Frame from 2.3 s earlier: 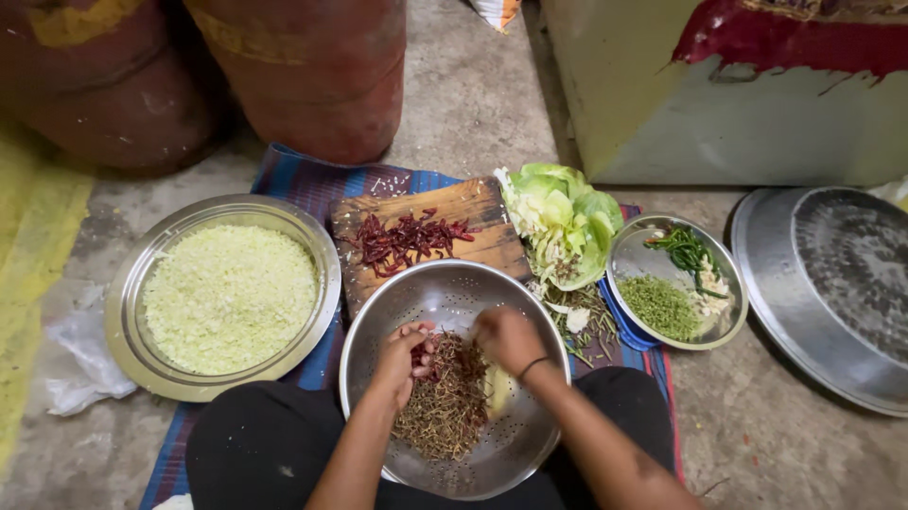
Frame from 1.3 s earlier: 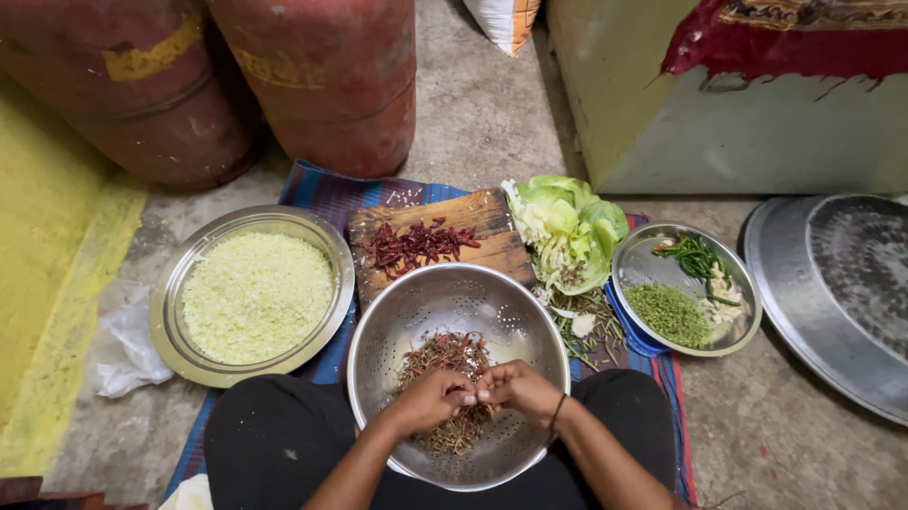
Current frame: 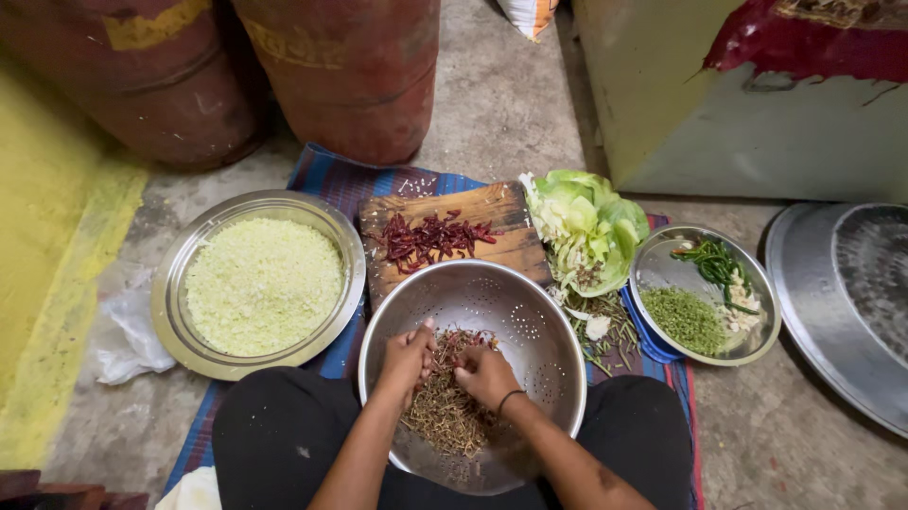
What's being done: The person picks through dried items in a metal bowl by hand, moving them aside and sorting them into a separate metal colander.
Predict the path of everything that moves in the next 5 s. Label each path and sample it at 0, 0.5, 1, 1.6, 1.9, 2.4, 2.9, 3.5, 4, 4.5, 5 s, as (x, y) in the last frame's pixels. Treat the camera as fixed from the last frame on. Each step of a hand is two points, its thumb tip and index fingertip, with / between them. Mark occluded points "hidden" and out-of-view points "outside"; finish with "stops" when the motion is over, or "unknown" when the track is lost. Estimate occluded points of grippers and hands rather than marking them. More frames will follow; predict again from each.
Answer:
handful of dried red chilies: (424, 357) (445, 368) (447, 365) (420, 355) (432, 362) (445, 367) (428, 357) (429, 366) (434, 372) (453, 388) (454, 381)
left hand: (429, 327)/(430, 352) (465, 347)/(464, 356) (464, 346)/(471, 345) (419, 319)/(421, 338) (447, 338)/(453, 342) (457, 344)/(457, 351) (436, 321)/(439, 332) (449, 334)/(448, 343) (458, 346)/(455, 347) (476, 372)/(475, 386) (477, 364)/(473, 382)
right hand: (460, 373)/(463, 368) (474, 366)/(468, 362) (472, 356)/(479, 344) (462, 372)/(475, 377) (469, 358)/(473, 359) (470, 354)/(468, 348) (482, 365)/(478, 363) (491, 362)/(489, 363) (491, 374)/(499, 363) (489, 361)/(491, 358) (486, 361)/(482, 352)

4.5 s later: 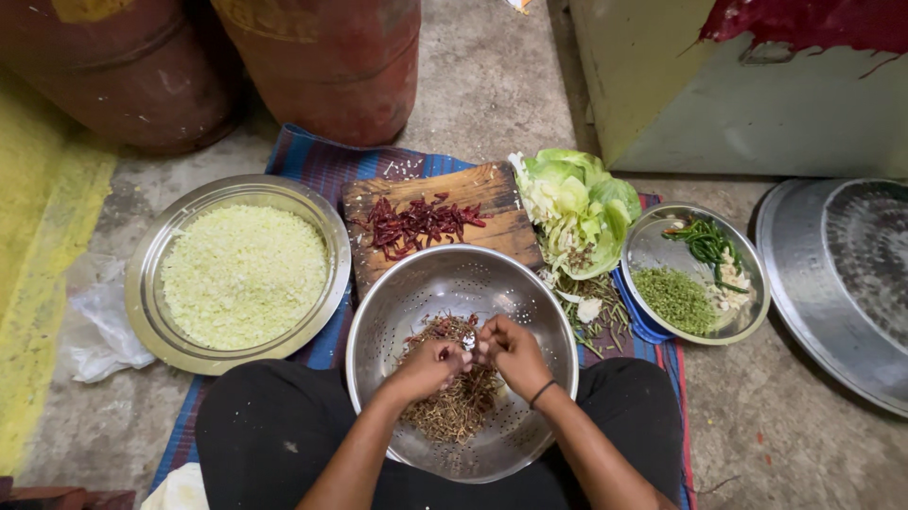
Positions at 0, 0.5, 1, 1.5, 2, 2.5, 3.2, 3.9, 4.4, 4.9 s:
handful of dried red chilies: (443, 374) (443, 368) (424, 355) (421, 350) (419, 352) (445, 367) (430, 383) (414, 370) (439, 385) (462, 384)
left hand: (466, 358)/(465, 372) (466, 349)/(462, 368) (438, 323)/(441, 331) (431, 320)/(443, 324) (433, 320)/(442, 320) (472, 353)/(469, 360) (462, 361)/(463, 373) (432, 333)/(432, 359) (479, 367)/(479, 373) (495, 370)/(495, 371)
right hand: (479, 347)/(480, 344) (475, 347)/(471, 338) (520, 299)/(515, 287) (511, 333)/(493, 314) (490, 393)/(477, 378) (498, 362)/(494, 358) (520, 360)/(517, 360) (502, 419)/(483, 413) (522, 366)/(510, 351) (518, 354)/(509, 353)

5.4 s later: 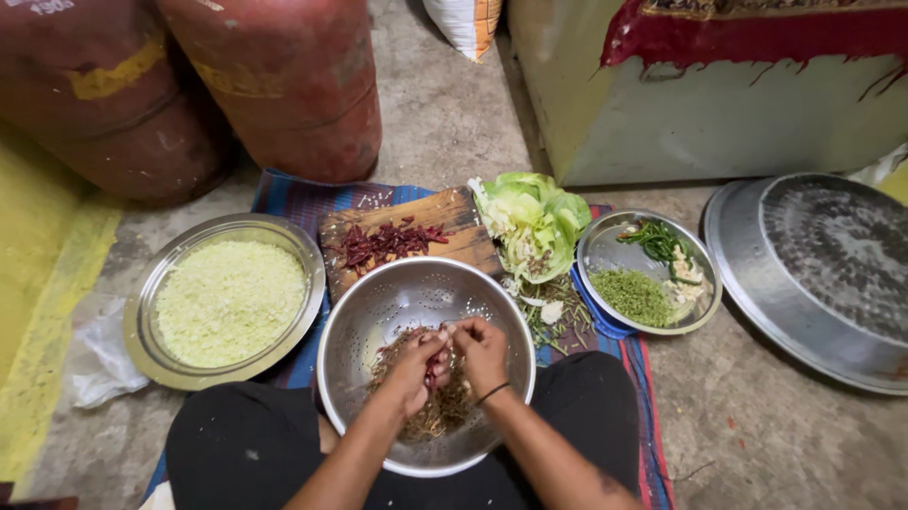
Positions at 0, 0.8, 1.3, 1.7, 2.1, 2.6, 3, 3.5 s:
handful of dried red chilies: (431, 373) (412, 245) (419, 239) (408, 234) stops
left hand: (444, 333)/(442, 344) (423, 229)/(421, 238) (420, 232)/(426, 214) (394, 247)/(398, 238) (377, 366)/(391, 360) (382, 360)/(392, 342) (393, 355)/(396, 327) (407, 357)/(414, 350)
right hand: (455, 331)/(453, 332) (511, 309)/(511, 298) (474, 337)/(474, 328) (475, 337)/(475, 333) (437, 351)/(434, 350) (421, 361)/(420, 361) (448, 355)/(440, 343) (451, 373)/(449, 368)

